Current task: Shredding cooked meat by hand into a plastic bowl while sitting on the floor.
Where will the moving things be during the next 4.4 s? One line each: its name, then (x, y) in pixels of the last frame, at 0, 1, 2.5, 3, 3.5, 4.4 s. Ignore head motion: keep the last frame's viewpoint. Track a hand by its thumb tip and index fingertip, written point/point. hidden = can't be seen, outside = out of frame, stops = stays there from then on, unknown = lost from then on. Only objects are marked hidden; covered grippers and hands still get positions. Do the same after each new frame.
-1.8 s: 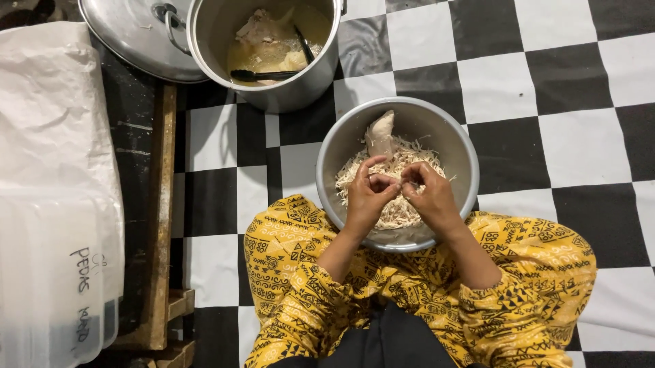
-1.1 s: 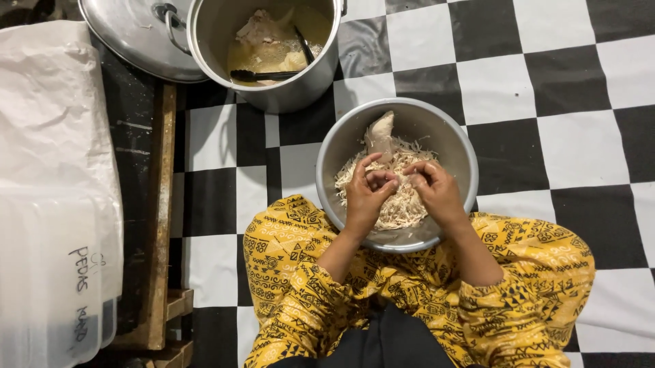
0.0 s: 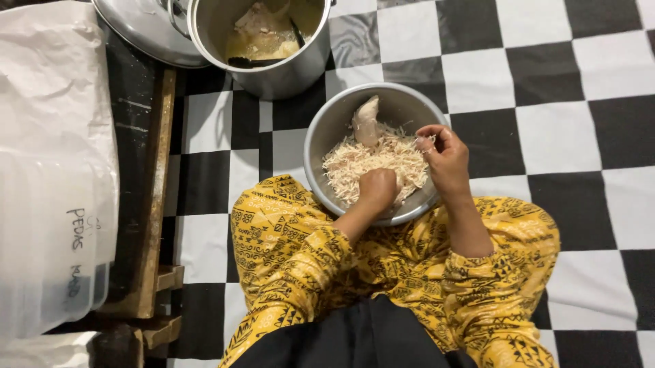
small scrap of cooked chicken: (427, 143) (407, 160) (397, 160) (400, 160) (409, 158) (394, 161)
left hand: (398, 188)/(389, 184) (404, 161)/(399, 153) (402, 173)/(390, 146) (389, 167)/(378, 140) (395, 167)/(385, 139) (396, 170)/(386, 142)
right hand: (417, 144)/(418, 136) (406, 164)/(407, 146) (403, 166)/(400, 146) (404, 167)/(408, 144) (416, 156)/(410, 149) (398, 171)/(395, 156)

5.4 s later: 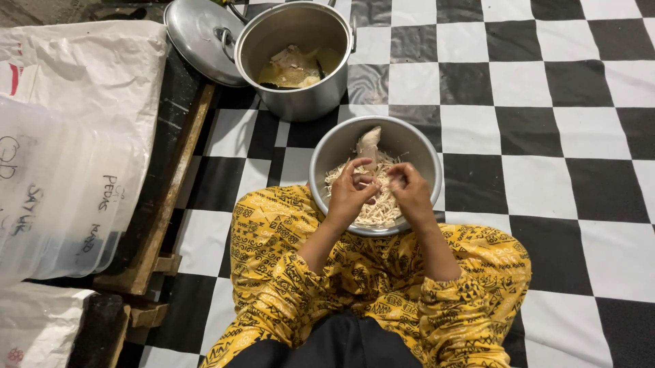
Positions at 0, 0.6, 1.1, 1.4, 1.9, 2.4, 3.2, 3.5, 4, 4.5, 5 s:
small scrap of cooked chicken: (389, 181) (377, 183) (378, 183) (374, 183) (378, 181) (379, 183) (380, 182) (380, 183) hidden hidden hidden
pile of shredded chicken: (378, 197) (378, 197) (378, 197) (378, 197) (378, 197) (378, 197) (378, 197) (378, 197) (365, 185) (353, 181) (362, 187)
left hand: (377, 187)/(368, 159) (373, 187)/(366, 157) (374, 187)/(367, 158) (370, 180)/(364, 155) (371, 184)/(359, 153) (372, 184)/(361, 155) (379, 189)/(360, 154) (378, 186)/(357, 153) (355, 186)/(363, 167) (342, 162)/(350, 159) (365, 177)/(363, 178)
right hand: (390, 185)/(387, 176) (378, 191)/(379, 180) (378, 187)/(381, 179) (376, 189)/(373, 179) (379, 186)/(382, 178) (383, 186)/(383, 181) (383, 189)/(383, 180) (380, 191)/(382, 183) (398, 177)/(388, 170) (388, 178)/(387, 170) (381, 181)/(379, 179)

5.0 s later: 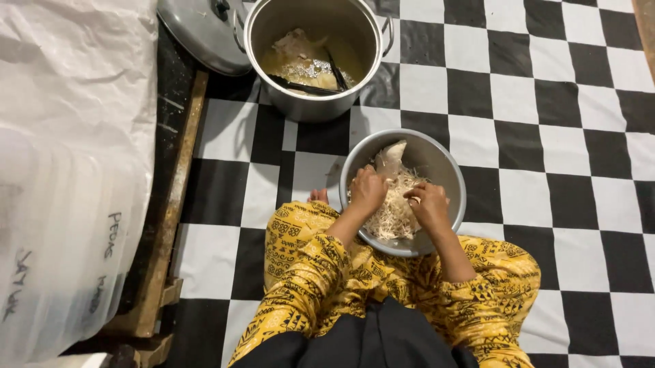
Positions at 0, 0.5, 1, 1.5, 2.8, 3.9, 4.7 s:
large chunk of cooked chicken: (389, 159) (389, 159) (379, 160) (464, 164) (463, 182) (460, 185) (460, 188)
pile of shredded chicken: (394, 206) (391, 206) (389, 209) (394, 200) (387, 200) (387, 200) (384, 182)
left hand: (385, 185)/(381, 185) (383, 183)/(383, 177) (380, 196)/(377, 196) (364, 181)/(363, 182) (372, 162)/(378, 157) (393, 171)/(392, 165) (395, 219)/(401, 210)
right hand: (408, 197)/(405, 194) (400, 201)/(408, 205) (371, 172)/(386, 157) (463, 160)/(481, 152) (461, 183)/(478, 173) (455, 185)/(471, 172) (452, 188)/(470, 176)

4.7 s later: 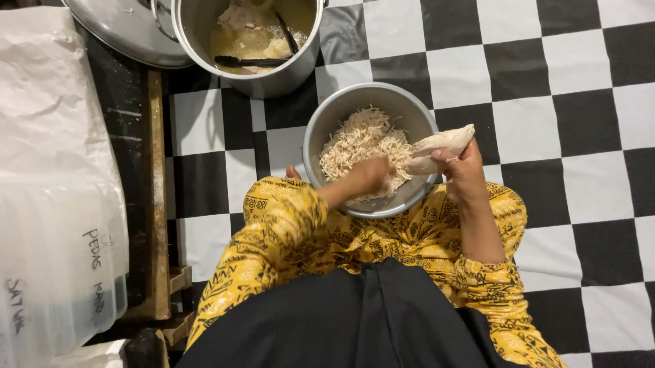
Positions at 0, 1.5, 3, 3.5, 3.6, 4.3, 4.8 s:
large chunk of cooked chicken: (438, 150) (383, 152) (370, 190) stops
torn strip of cooked chicken: hidden hidden (368, 143) (379, 156) (378, 155) (394, 169) (382, 166)
pile of shredded chicken: (365, 151) (370, 167) stops
left hand: (384, 186)/(390, 176) (369, 152)/(369, 130) (372, 151)/(364, 132) (382, 168)/(376, 150) (381, 171)/(377, 150) (390, 168)/(387, 159) (377, 165)/(375, 150)
right hand: (428, 153)/(449, 135) (392, 170)/(386, 131) (397, 154)/(395, 144) (378, 173)/(385, 154) (380, 173)/(384, 155) (391, 175)/(394, 160) (387, 173)/(390, 156)

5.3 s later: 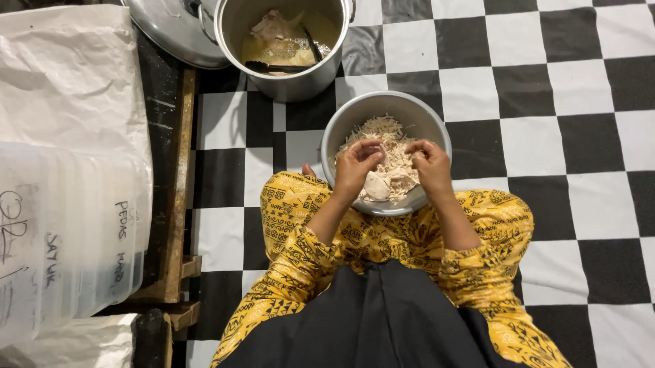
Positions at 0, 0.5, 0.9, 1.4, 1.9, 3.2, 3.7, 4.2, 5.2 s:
torn strip of cooked chicken: (376, 153) (376, 154) (375, 158) (376, 159) hidden (371, 152) (418, 148) (400, 155) (395, 158)
left hand: (382, 156)/(380, 142) (386, 159)/(380, 140) (383, 163)/(377, 141) (380, 163)/(374, 137) (382, 160)/(382, 155) (375, 160)/(375, 150) (384, 160)/(385, 144) (392, 156)/(381, 130) (388, 160)/(373, 126)
right hand: (415, 159)/(406, 153) (410, 157)/(400, 154) (405, 161)/(399, 155) (405, 164)/(397, 156) (421, 153)/(417, 148) (407, 164)/(412, 152) (417, 149)/(417, 134) (394, 162)/(402, 150) (399, 163)/(397, 150)

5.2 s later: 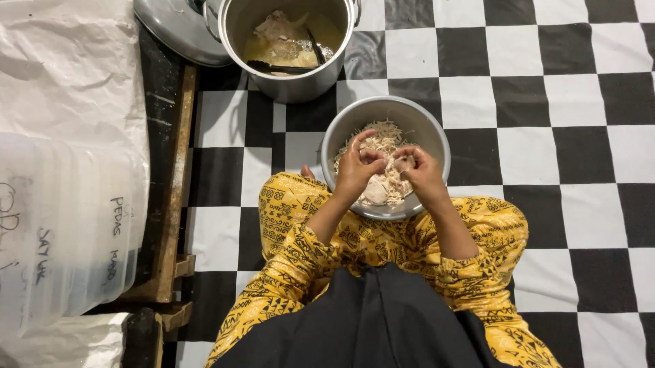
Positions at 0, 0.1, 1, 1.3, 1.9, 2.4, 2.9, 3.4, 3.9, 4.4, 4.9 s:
torn strip of cooked chicken: (392, 162) (395, 161) (398, 161) (401, 165) (396, 158) (392, 156) (379, 152) (382, 154) (379, 156) (376, 156) (391, 164)
left hand: (385, 163)/(371, 130) (386, 165)/(375, 132) (384, 162)/(377, 132) (394, 164)/(393, 155) (396, 168)/(391, 156) (398, 164)/(393, 154) (391, 157)/(387, 152) (389, 150)/(387, 150) (383, 160)/(383, 137) (384, 163)/(382, 148) (388, 166)/(381, 136)
right hand: (396, 167)/(394, 154) (391, 169)/(392, 158) (399, 163)/(396, 152) (412, 156)/(415, 152) (397, 160)/(405, 148) (402, 160)/(410, 145) (412, 154)/(414, 142) (413, 153)/(413, 142) (417, 158)/(412, 150) (408, 168)/(410, 156) (394, 170)/(398, 154)

